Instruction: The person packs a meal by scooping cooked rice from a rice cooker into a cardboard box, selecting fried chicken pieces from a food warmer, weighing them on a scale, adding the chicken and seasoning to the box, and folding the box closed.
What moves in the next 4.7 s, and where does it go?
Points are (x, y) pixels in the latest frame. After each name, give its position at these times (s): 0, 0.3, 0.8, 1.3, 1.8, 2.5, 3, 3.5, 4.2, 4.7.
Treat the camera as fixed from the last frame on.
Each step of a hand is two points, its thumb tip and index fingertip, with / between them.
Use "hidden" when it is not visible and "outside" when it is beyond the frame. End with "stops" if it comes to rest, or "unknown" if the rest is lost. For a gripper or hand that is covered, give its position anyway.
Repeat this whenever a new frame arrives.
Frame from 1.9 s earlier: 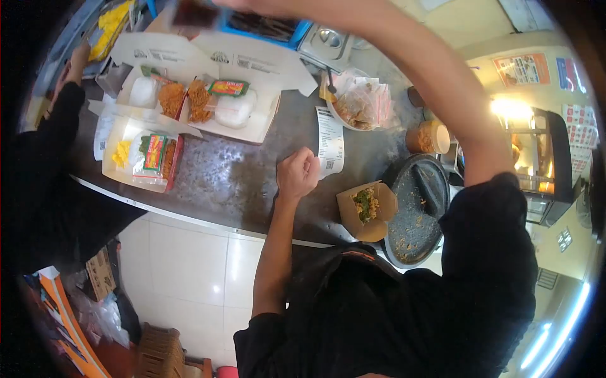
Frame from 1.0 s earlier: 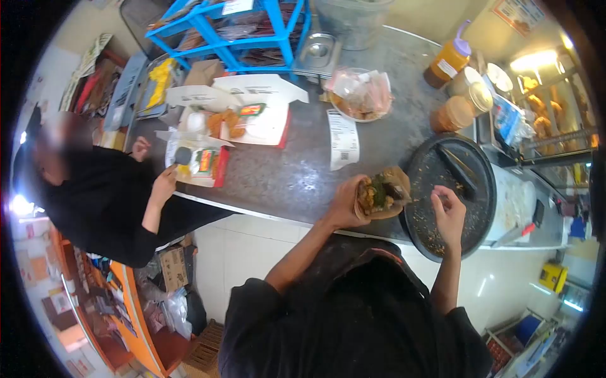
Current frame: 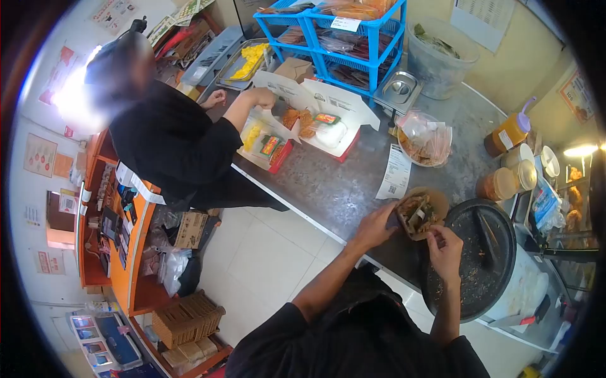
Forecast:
left hand: (395, 228)/(396, 205) (357, 228)/(358, 220) (314, 194)/(315, 190) (306, 181)/(302, 184) stops
right hand: (431, 235)/(434, 229) (423, 226)/(425, 222) (346, 188)/(350, 183) (351, 176)/(355, 171) (348, 176)/(351, 172) (346, 179)/(350, 174) stops

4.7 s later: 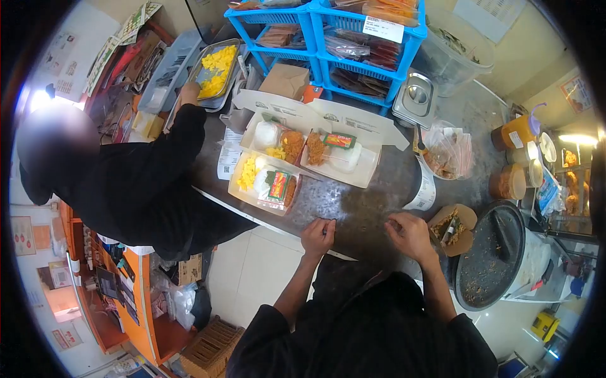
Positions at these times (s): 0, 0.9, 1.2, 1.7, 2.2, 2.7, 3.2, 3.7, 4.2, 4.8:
brown cardboard takeout box: (452, 230) (452, 230) (452, 230) (452, 230) (452, 230) (452, 230) (452, 230) (455, 230) (419, 262) (419, 262)
dark sauce sachet: (450, 231) (450, 231) (450, 231) (450, 231) (450, 231) (450, 231) (450, 231) (459, 235) (439, 265) (439, 265)
left hand: (333, 221)/(330, 226) (333, 221)/(330, 226) (333, 220)/(332, 218) (370, 235)/(380, 222) (380, 244)/(391, 232) (347, 224)/(356, 216) (337, 222)/(336, 225) (433, 215)/(439, 214) (412, 215)/(413, 213) (414, 211)/(421, 172)
right hand: (389, 225)/(391, 218) (389, 227)/(392, 221) (388, 228)/(391, 223) (388, 233)/(392, 226) (386, 247)/(390, 236) (386, 251)/(390, 242) (395, 253)/(397, 243) (456, 245)/(476, 241) (460, 241)/(459, 235) (426, 206)/(419, 190)

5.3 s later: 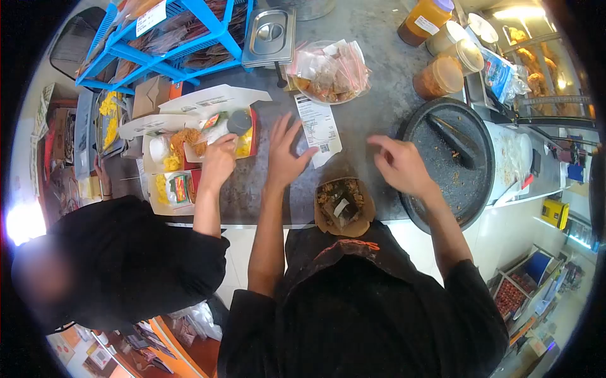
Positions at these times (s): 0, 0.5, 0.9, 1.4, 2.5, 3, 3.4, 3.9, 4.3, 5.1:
brown cardboard takeout box: (344, 206) (341, 208) (341, 208) (341, 208) (336, 203) (333, 202) (336, 203) (333, 203) (336, 202) (334, 167)
dark sauce sachet: (342, 207) (342, 207) (342, 207) (342, 207) (342, 207) (342, 207) (342, 207) (342, 207) (345, 210) (346, 175)
left hand: (313, 151)/(302, 122) (336, 184)/(339, 181) (346, 183)/(346, 178) (345, 196)/(358, 180) (311, 198)/(323, 190) (316, 202)/(323, 177) (323, 199)/(335, 176) (326, 181)/(330, 171) (323, 201)/(329, 174) (306, 183)/(317, 168)
right hand: (377, 158)/(372, 146) (366, 198)/(362, 191) (363, 200)/(361, 184) (351, 207)/(356, 183) (361, 213)/(365, 182) (343, 207)/(358, 172) (351, 205)/(358, 172) (344, 194)/(348, 172) (348, 191)/(352, 175) (354, 173)/(364, 146)

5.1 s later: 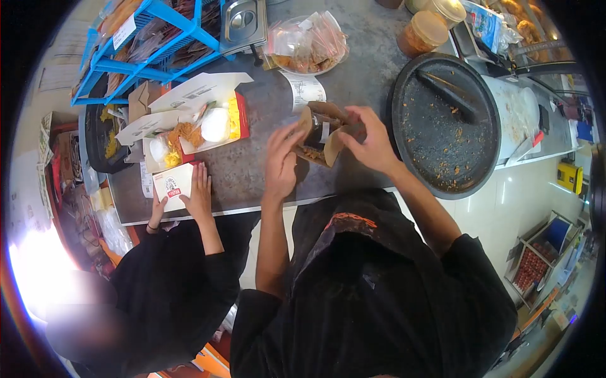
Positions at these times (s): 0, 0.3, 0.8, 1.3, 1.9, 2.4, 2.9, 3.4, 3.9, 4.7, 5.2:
brown cardboard takeout box: (321, 133) (322, 142) (323, 146) (323, 143) (319, 149) (307, 152) (308, 153) (304, 151) (303, 152) (300, 152) (307, 154)
left hand: (293, 153)/(303, 136) (307, 158)/(313, 151) (310, 142)/(309, 124) (318, 152)/(319, 147) (308, 159)/(313, 154) (298, 157)/(296, 150) (301, 157)/(301, 155) (299, 155)/(300, 152) (298, 155)/(299, 151) (301, 153)/(299, 153) (304, 157)/(303, 154)
right hand: (344, 137)/(348, 108) (339, 152)/(341, 139) (331, 164)/(335, 155) (332, 157)/(334, 152) (326, 146)/(314, 134) (317, 167)/(316, 158) (312, 154)/(313, 150) (308, 153)/(310, 149) (309, 149)/(308, 146) (306, 149)/(302, 144) (318, 172)/(303, 148)

